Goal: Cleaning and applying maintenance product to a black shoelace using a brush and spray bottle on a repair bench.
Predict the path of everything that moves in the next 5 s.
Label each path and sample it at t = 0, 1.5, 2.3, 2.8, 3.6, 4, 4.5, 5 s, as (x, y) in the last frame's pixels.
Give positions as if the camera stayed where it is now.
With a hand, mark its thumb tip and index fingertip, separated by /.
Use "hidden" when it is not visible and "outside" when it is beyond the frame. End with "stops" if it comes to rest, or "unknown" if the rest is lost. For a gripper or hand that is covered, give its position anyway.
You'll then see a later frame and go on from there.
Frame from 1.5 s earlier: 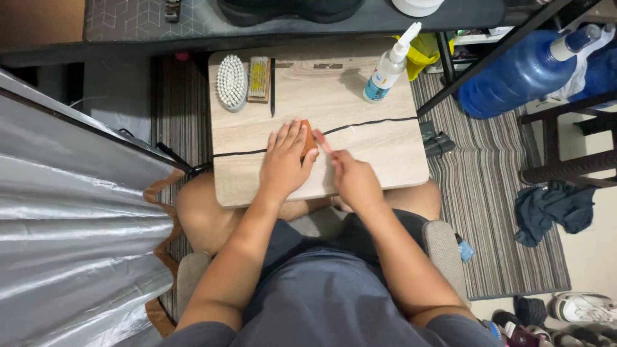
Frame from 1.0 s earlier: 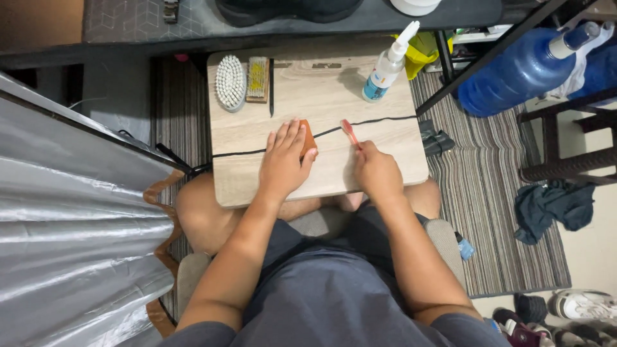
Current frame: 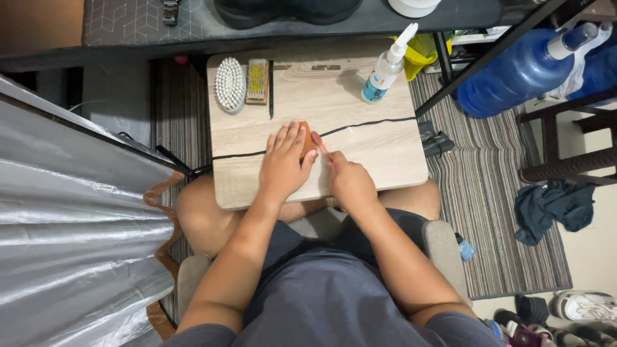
orange cleaning block: (306, 140) (307, 141) (306, 140) (307, 142) (346, 123) (350, 134) (349, 131) (337, 129)
red toothbrush: (328, 155) (334, 152) (348, 149) (375, 128) (375, 126) (365, 128) (361, 128) (360, 126)
black shoelace: (326, 134) (326, 134) (326, 134) (326, 134) (310, 143) (307, 143) (307, 141) (300, 144)
left hand: (315, 154)/(304, 128) (316, 154)/(304, 129) (315, 154)/(304, 129) (312, 161)/(304, 130) (350, 142)/(354, 127) (355, 147)/(351, 122) (355, 145)/(351, 123) (347, 145)/(340, 123)
right hand: (331, 164)/(332, 160) (336, 163)/(340, 161) (351, 162)/(353, 157) (377, 137)/(366, 125) (377, 133)/(375, 129) (369, 138)/(367, 130) stops

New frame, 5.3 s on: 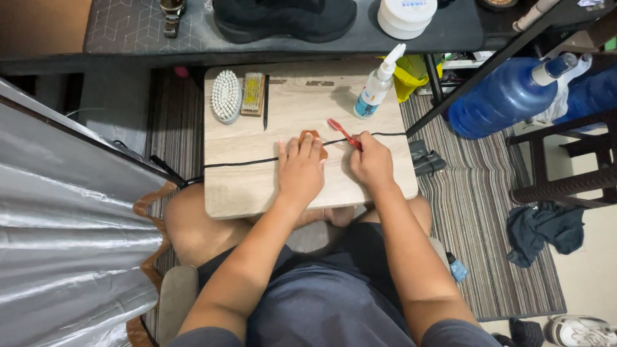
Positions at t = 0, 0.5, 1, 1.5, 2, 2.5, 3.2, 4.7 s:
orange cleaning block: (314, 145) (294, 151) (308, 144) (326, 141) (302, 145) (331, 141) (328, 142) (337, 139)
black shoelace: (328, 143) (312, 149) (323, 145) (289, 156) (317, 147) (293, 155) (291, 156) (301, 153)
left hand: (323, 162)/(318, 141) (305, 169)/(297, 148) (314, 161)/(310, 140) (331, 158)/(330, 140) (308, 164)/(305, 146) (336, 156)/(336, 138) (332, 159)/(330, 143) (344, 154)/(341, 138)

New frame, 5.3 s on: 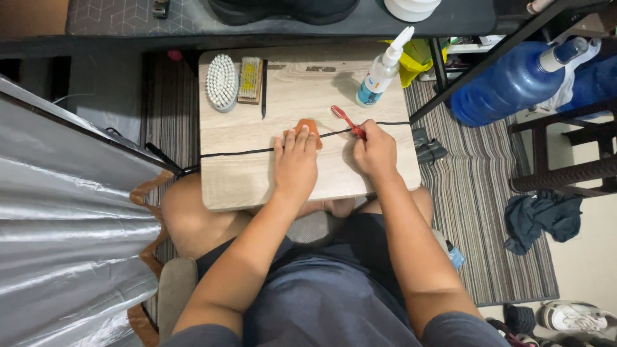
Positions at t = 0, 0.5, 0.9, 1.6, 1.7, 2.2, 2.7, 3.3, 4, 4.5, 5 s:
red toothbrush: (356, 129) (356, 128) (355, 136) (341, 141) (342, 141) (354, 142) (344, 152) (345, 152) (379, 144) (334, 148) (358, 137)
right hand: (362, 139)/(359, 133) (361, 137)/(359, 133) (358, 140)/(351, 135) (348, 148)/(345, 142) (349, 146)/(346, 141) (351, 155)/(356, 144) (349, 166)/(347, 145) (348, 171)/(345, 149) (381, 161)/(379, 139) (339, 161)/(332, 144) (361, 147)/(357, 139)

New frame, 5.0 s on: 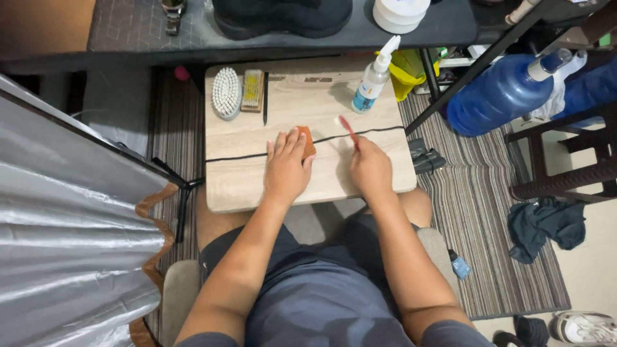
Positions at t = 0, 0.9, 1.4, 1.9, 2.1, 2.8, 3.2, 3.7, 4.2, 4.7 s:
red toothbrush: (354, 140) (315, 148) (345, 140) (342, 140) (354, 139) (336, 161) (326, 158) (324, 154) (331, 150) (356, 136)
right hand: (358, 149)/(353, 142) (325, 156)/(318, 145) (353, 148)/(348, 138) (350, 149)/(345, 139) (353, 157)/(352, 144) (339, 173)/(334, 161) (328, 167)/(323, 156) (328, 162)/(320, 153) (335, 160)/(329, 147) (356, 150)/(356, 137)

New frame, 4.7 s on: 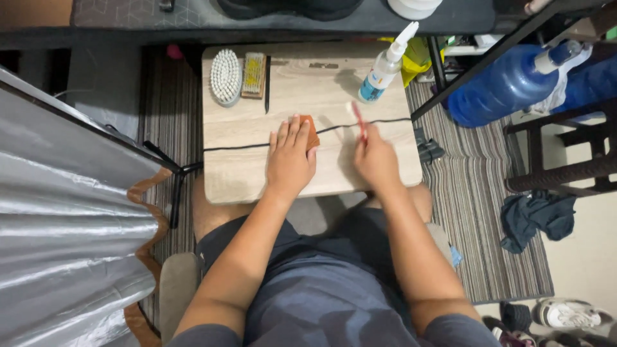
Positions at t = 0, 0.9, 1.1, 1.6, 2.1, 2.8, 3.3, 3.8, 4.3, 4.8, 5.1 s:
red toothbrush: (362, 128) (360, 123) (364, 125) (378, 123) (382, 132) (344, 132) (354, 131) (374, 128) (416, 131) (443, 142) (448, 145)
right hand: (361, 143)/(362, 129) (363, 128)/(357, 124) (362, 128)/(360, 126) (365, 138)/(369, 129) (375, 144)/(373, 127) (345, 137)/(344, 133) (351, 138)/(352, 137) (371, 143)/(368, 141) (412, 140)/(411, 144) (428, 143)/(430, 147) (435, 145)/(439, 150)

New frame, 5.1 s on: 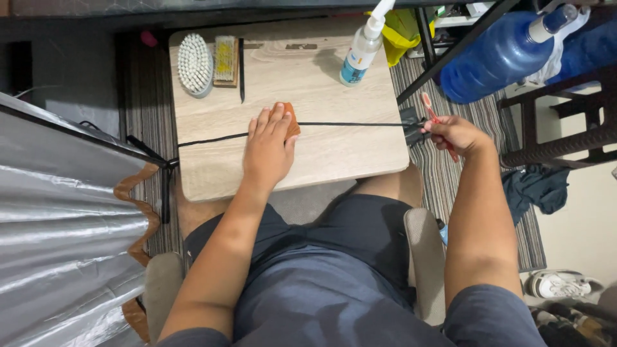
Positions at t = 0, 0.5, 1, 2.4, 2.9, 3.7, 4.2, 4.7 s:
orange cleaning block: (290, 120) (290, 120) (291, 119) (293, 121) (293, 121) (293, 122) (322, 123) (322, 120)
red toothbrush: (438, 125) (434, 139) (442, 152) (386, 151) (349, 159) (343, 152) (345, 146) (345, 142)
black shoelace: (312, 123) (311, 123) (312, 123) (310, 124) (311, 124) (308, 124) (274, 132) (268, 132)
left hand: (295, 139)/(289, 116) (296, 138)/(290, 116) (296, 139)/(290, 115) (297, 140)/(291, 117) (297, 140)/(292, 116) (298, 140)/(293, 117) (321, 145)/(327, 119) (323, 146)/(328, 114)
right hand: (424, 125)/(428, 130) (420, 135)/(422, 140) (430, 146)/(428, 152) (382, 139)/(366, 139) (341, 157)/(336, 149) (338, 152)/(337, 145) (342, 149)/(339, 141) (347, 143)/(345, 137)

